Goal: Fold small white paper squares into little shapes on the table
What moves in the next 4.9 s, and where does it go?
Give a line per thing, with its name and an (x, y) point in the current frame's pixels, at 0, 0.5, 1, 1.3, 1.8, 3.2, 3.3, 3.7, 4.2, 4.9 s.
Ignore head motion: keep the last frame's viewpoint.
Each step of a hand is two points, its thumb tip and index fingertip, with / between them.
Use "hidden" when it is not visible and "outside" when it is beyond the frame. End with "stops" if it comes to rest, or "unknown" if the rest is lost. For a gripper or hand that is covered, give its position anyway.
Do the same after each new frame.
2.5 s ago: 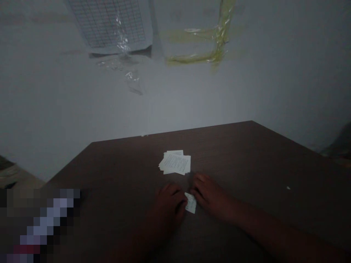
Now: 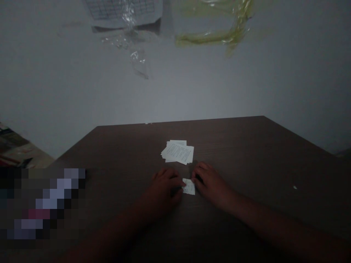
small white folded paper: (189, 186) (191, 187) (191, 186) (192, 186) (191, 186) (189, 185) (189, 185) (191, 185) (190, 185) (188, 174)
left hand: (176, 191)/(185, 189) (180, 199)/(191, 195) (177, 204)/(192, 190) (174, 205)/(190, 183) (174, 207)/(191, 192) (171, 206)/(189, 191) (171, 206)/(189, 191) (172, 207)/(189, 192) (182, 195)/(187, 190) (177, 192)/(187, 185)
right hand: (192, 179)/(191, 181) (192, 182)/(192, 180) (191, 186)/(193, 181) (189, 194)/(190, 183) (194, 183)/(196, 179) (192, 183)/(197, 179) (192, 182)/(197, 178) (191, 176)/(195, 175) (189, 176)/(189, 177) (192, 178)/(193, 179)

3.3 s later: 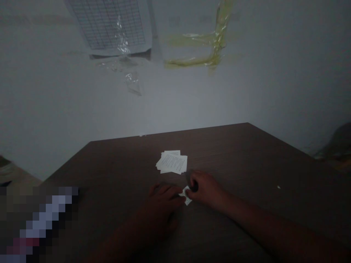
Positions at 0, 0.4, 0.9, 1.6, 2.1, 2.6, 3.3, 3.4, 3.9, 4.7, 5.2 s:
small white folded paper: (186, 195) (187, 195) (187, 195) (184, 184) (184, 193) (183, 198) (182, 191) (182, 191) (181, 192) (181, 192) (182, 195)
left hand: (169, 220)/(186, 202) (170, 220)/(186, 203) (179, 207)/(184, 201) (174, 204)/(184, 195) (173, 205)/(184, 197) (176, 203)/(182, 199) (173, 198)/(178, 198) (173, 198)/(176, 198) (171, 192)/(174, 196) (173, 193)/(181, 188) (175, 198)/(181, 193)
right hand: (188, 192)/(193, 187) (187, 186)/(191, 184) (185, 186)/(185, 187) (188, 188)/(189, 189) (187, 201)/(182, 201) (184, 211)/(178, 205) (186, 194)/(184, 199) (185, 194)/(185, 199) (184, 192)/(187, 196) (182, 189)/(183, 191) (182, 192)/(182, 192)

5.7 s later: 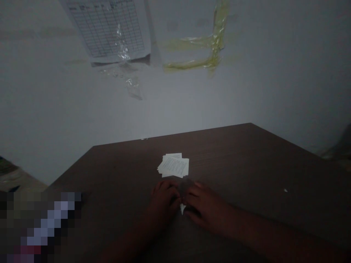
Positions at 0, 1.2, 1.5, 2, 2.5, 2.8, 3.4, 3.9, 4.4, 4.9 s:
left hand: (173, 199)/(178, 201) (173, 199)/(181, 201) (173, 202)/(179, 203) (172, 207)/(179, 210) (173, 208)/(179, 211) (173, 209)/(179, 211) (176, 213)/(179, 216) (182, 214)/(185, 208) (180, 213)/(185, 209) (176, 211)/(184, 207)
right hand: (183, 214)/(178, 207) (181, 216)/(178, 208) (183, 216)/(178, 205) (188, 205)/(180, 206) (183, 210)/(179, 202) (183, 208)/(182, 202) (182, 216)/(183, 203) (188, 203)/(186, 201) (188, 204)/(186, 201) (190, 200)/(187, 201)

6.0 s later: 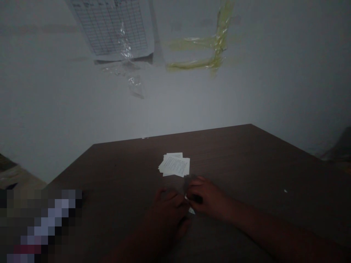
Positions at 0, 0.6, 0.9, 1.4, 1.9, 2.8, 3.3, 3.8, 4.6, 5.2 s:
small white folded paper: (190, 207) (190, 206) (189, 205) (186, 205) (186, 201) (184, 197) (186, 201) (186, 203) (185, 202) (187, 200)
left hand: (184, 220)/(189, 215) (173, 222)/(190, 212) (172, 224)/(190, 212) (178, 212)/(185, 211) (181, 211)/(185, 208) (182, 201)/(184, 198) (181, 203)/(186, 199) stops
right hand: (190, 203)/(188, 204) (190, 211)/(187, 203) (192, 214)/(187, 204) (191, 209)/(181, 196) (188, 208)/(187, 200) (182, 202)/(186, 200) (182, 200)/(185, 200) (184, 202)/(184, 202) (185, 202)/(186, 200) (187, 201)/(187, 200)

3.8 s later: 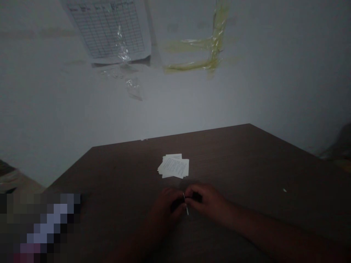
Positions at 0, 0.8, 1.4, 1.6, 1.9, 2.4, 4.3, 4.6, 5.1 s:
small white folded paper: (186, 204) (185, 203) (187, 201) (187, 200) (186, 197) (186, 200) (182, 193) (183, 197) (185, 205)
left hand: (181, 205)/(186, 201) (180, 203)/(187, 201) (180, 204)/(186, 201) (180, 204)/(186, 202) (180, 204)/(186, 203) (180, 203)/(187, 194) (183, 195)/(181, 189) (183, 195)/(179, 198) (182, 202)/(182, 204)
right hand: (184, 203)/(184, 203) (185, 203)/(186, 201) (187, 202)/(187, 201) (186, 203)/(187, 201) (187, 205)/(187, 201) (186, 199)/(187, 199) (183, 203)/(185, 195) (187, 200)/(188, 194) (188, 204)/(185, 206)

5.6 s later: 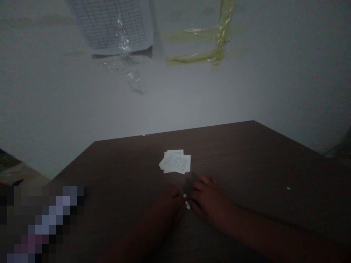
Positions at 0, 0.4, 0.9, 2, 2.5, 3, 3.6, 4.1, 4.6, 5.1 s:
left hand: (178, 206)/(186, 210) (178, 208)/(186, 213) (181, 220)/(188, 213) (178, 202)/(182, 205) (177, 202)/(182, 204) (178, 202)/(188, 200) (178, 202)/(187, 202) (178, 201)/(189, 202) (179, 201)/(187, 205) (177, 201)/(185, 205)
right hand: (188, 202)/(187, 205) (188, 205)/(186, 204) (192, 199)/(187, 201) (187, 198)/(187, 198) (188, 202)/(187, 198) (187, 202)/(188, 205) (190, 193)/(188, 196) (190, 200)/(189, 197) (191, 197)/(191, 197) (190, 196)/(190, 197)

